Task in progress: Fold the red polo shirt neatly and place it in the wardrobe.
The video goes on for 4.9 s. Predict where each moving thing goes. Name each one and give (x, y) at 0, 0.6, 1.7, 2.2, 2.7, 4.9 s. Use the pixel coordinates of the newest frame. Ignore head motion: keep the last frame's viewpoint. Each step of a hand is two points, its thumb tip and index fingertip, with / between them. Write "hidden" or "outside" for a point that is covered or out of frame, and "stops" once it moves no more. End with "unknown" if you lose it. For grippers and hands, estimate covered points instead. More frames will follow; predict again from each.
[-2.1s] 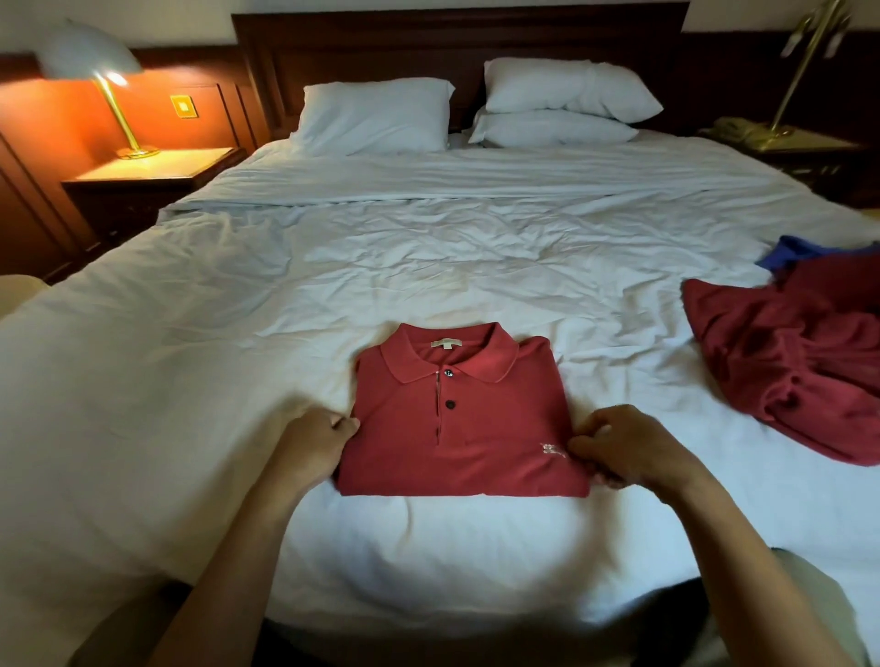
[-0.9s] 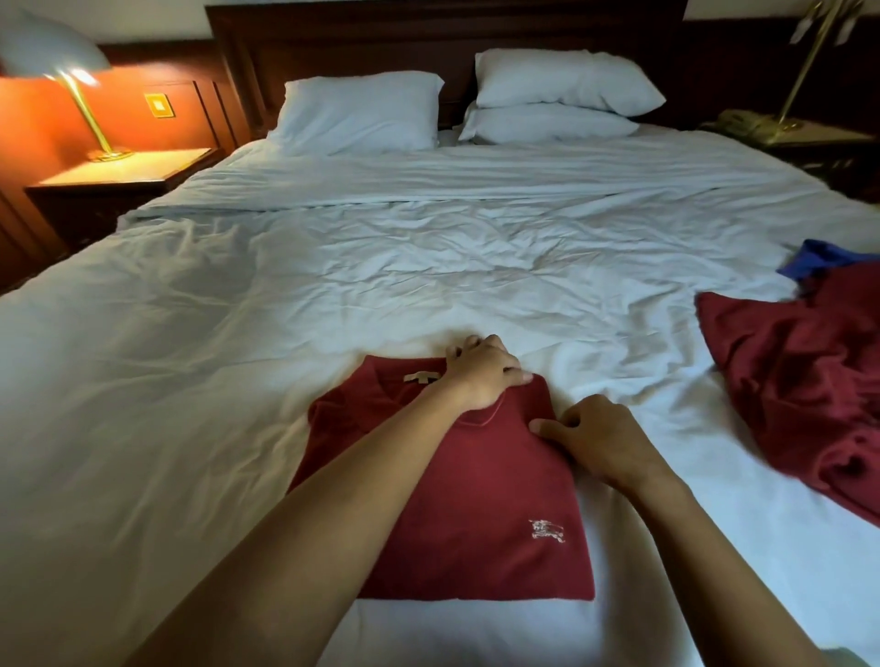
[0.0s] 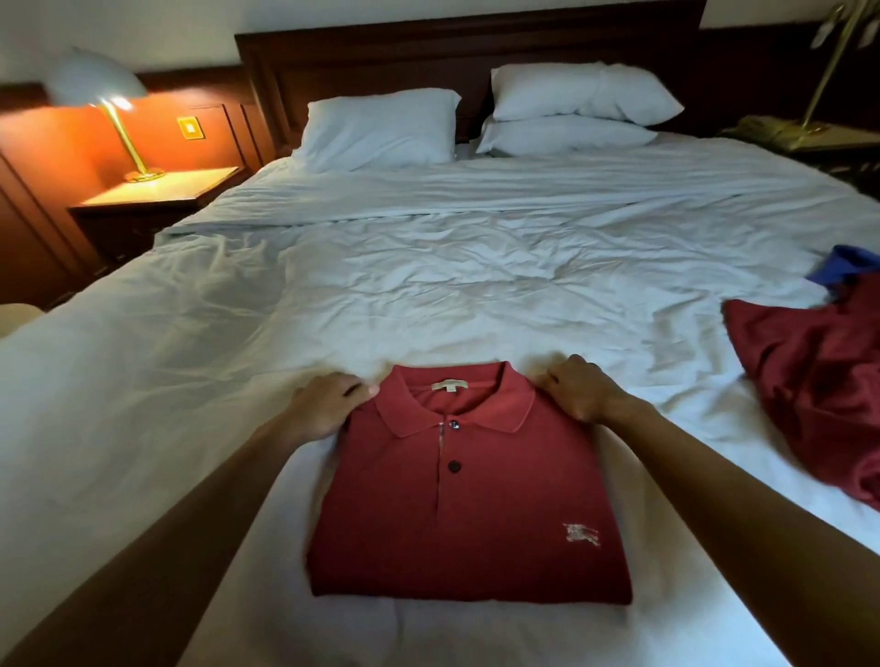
red polo shirt with plain collar: (465, 488) (461, 486) (461, 486) (465, 487) (388, 213) hidden
left hand: (379, 381)/(361, 406) (397, 380)/(391, 362) (399, 418)/(368, 381) (417, 414)/(410, 401) (323, 223)/(323, 216) unknown
right hand: (533, 375)/(547, 404) (481, 406)/(487, 360) (506, 410)/(539, 376) (499, 397)/(519, 408) (442, 207)/(463, 205) unknown

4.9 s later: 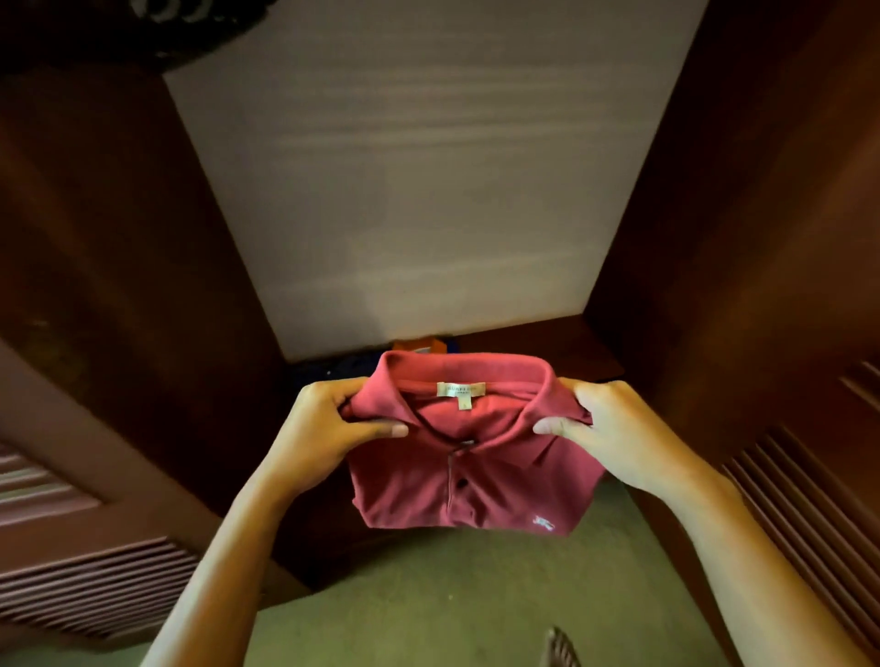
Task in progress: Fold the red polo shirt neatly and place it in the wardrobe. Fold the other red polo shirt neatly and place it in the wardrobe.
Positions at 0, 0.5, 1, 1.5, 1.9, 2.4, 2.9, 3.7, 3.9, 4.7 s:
red polo shirt with plain collar: (470, 457) (514, 339) (507, 357) (501, 363) (500, 365) (503, 361) (503, 364) (503, 364) (503, 364) hidden
left hand: (408, 433)/(403, 396) (489, 345)/(481, 329) (487, 342)/(482, 336) (482, 347)/(467, 331) (493, 373)/(479, 352) (492, 374)/(478, 345) (485, 362)/(475, 351) (588, 214)/(585, 210) (658, 212)/(660, 205) unknown
right hand: (532, 431)/(535, 413) (547, 321)/(543, 322) (524, 337)/(525, 333) (511, 334)/(509, 321) (511, 364)/(506, 345) (514, 368)/(507, 344) (516, 354)/(510, 347) (636, 216)/(631, 214) (728, 231)/(731, 233) unknown

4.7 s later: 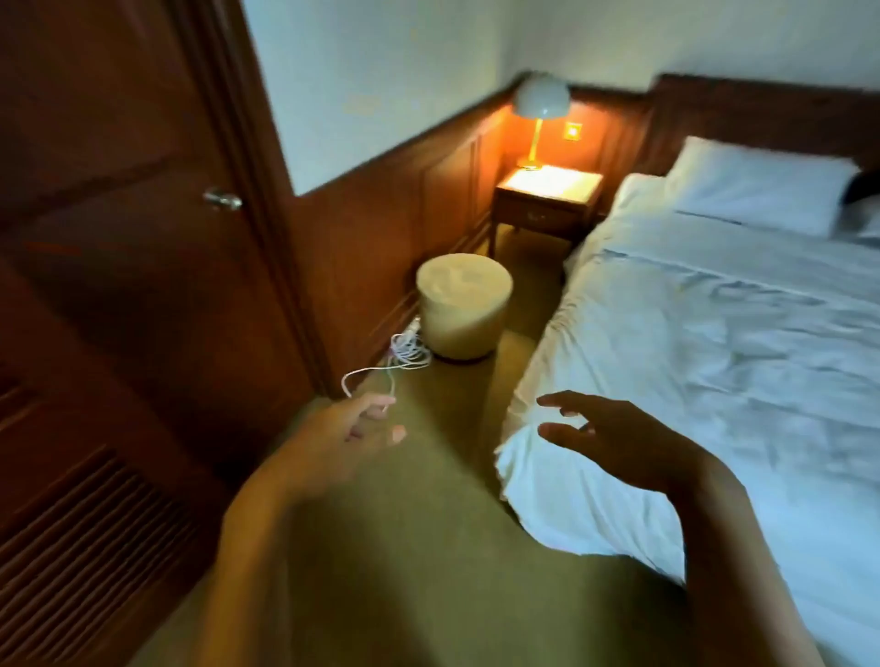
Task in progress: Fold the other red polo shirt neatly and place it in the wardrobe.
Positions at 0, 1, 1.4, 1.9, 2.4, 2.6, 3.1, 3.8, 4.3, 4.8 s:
left hand: (400, 430)/(399, 398) outside outside outside outside outside outside outside outside outside
right hand: (536, 428)/(531, 400) outside outside outside outside outside outside outside outside outside

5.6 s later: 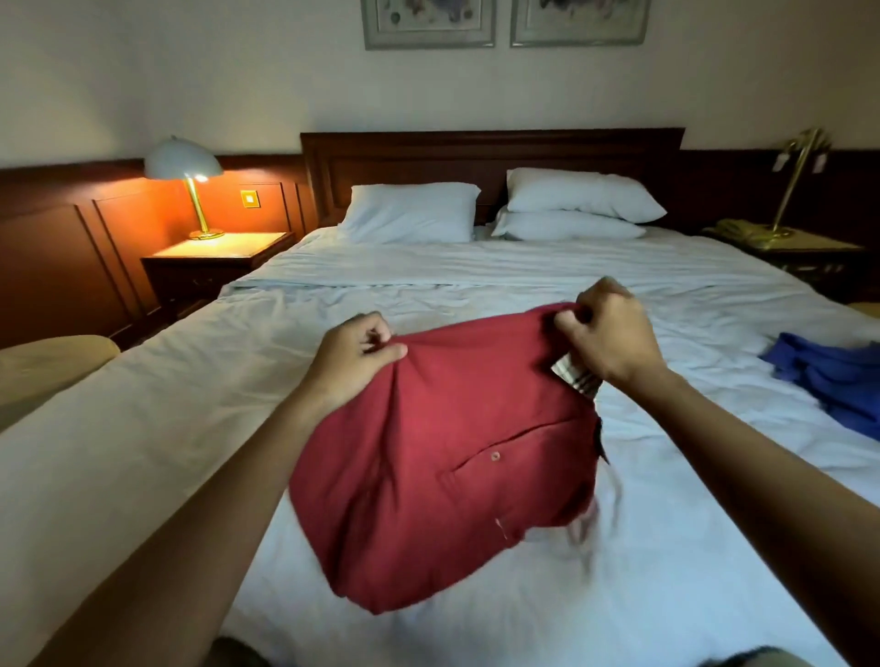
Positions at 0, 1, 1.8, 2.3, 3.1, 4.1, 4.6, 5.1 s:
red polo shirt with plaid collar: (447, 447) (468, 392) (496, 476) (485, 453) (529, 499) (529, 371) (489, 126) (476, 352)
left hand: (402, 354)/(382, 352) (417, 283)/(416, 284) (453, 518)/(460, 436) (446, 434)/(426, 436) (467, 497)/(478, 412) unknown
right hand: (560, 314)/(587, 331) (598, 280)/(611, 277) (553, 501)/(560, 461) (555, 433)/(571, 450) (532, 467)/(530, 446) (629, 315)/(659, 280) outside (592, 386)/(572, 373)

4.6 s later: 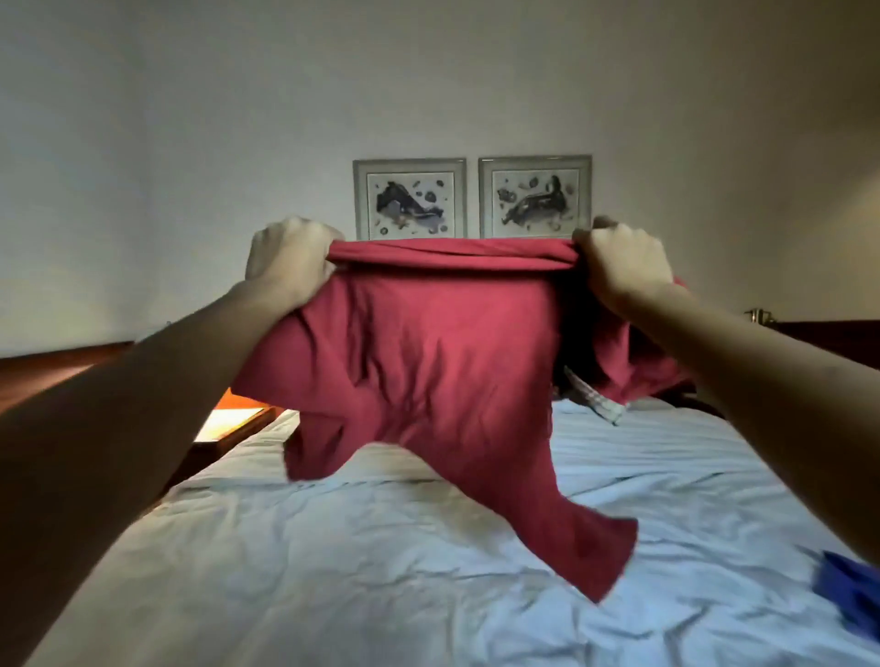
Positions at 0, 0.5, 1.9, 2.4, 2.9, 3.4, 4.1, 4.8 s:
red polo shirt with plaid collar: (461, 358) (460, 623) outside outside outside outside outside outside
left hand: (334, 263)/(336, 257) outside outside outside outside outside outside (275, 604)/(274, 569)
right hand: (595, 253)/(587, 247) outside outside outside outside outside outside (388, 648)/(401, 606)

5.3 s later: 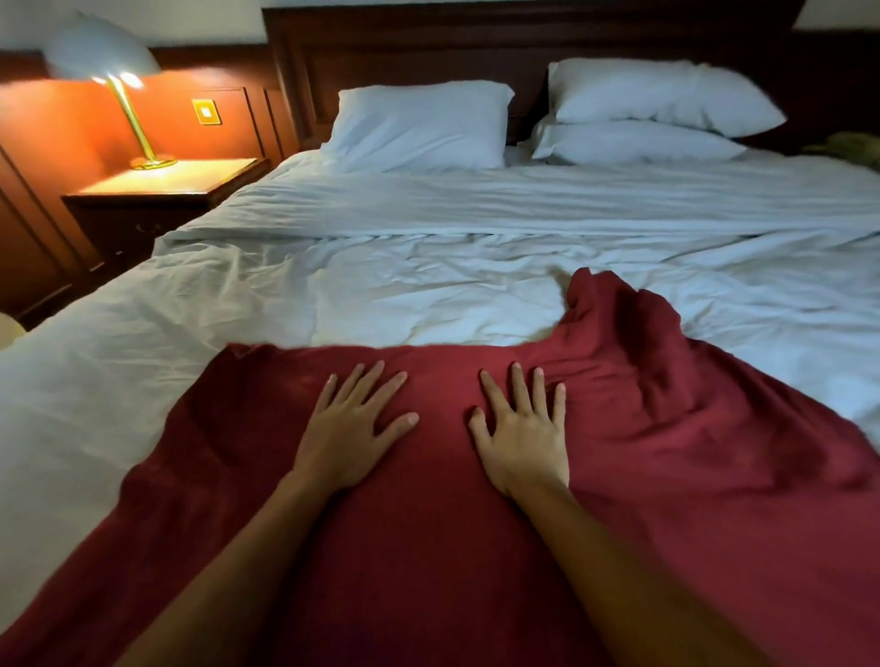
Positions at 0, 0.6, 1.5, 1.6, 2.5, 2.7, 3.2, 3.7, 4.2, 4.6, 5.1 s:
red polo shirt with plaid collar: (488, 502) (555, 478) (541, 451) (538, 451) (539, 448) (526, 445) (506, 485) stops
left hand: (414, 416)/(403, 373) (584, 393)/(569, 350) (592, 301)/(574, 283) (566, 304)/(555, 272) (617, 257)/(578, 256) (602, 309)/(558, 307) (627, 344)/(620, 303) (524, 526)/(484, 446) outside/(330, 575) outside/(92, 648) outside
right hand: (477, 410)/(487, 372) (712, 366)/(716, 330) (681, 377)/(674, 341) (686, 372)/(685, 339) (671, 375)/(671, 337) (673, 375)/(670, 339) (672, 377)/(666, 338) (780, 518)/(736, 448) outside outside outside

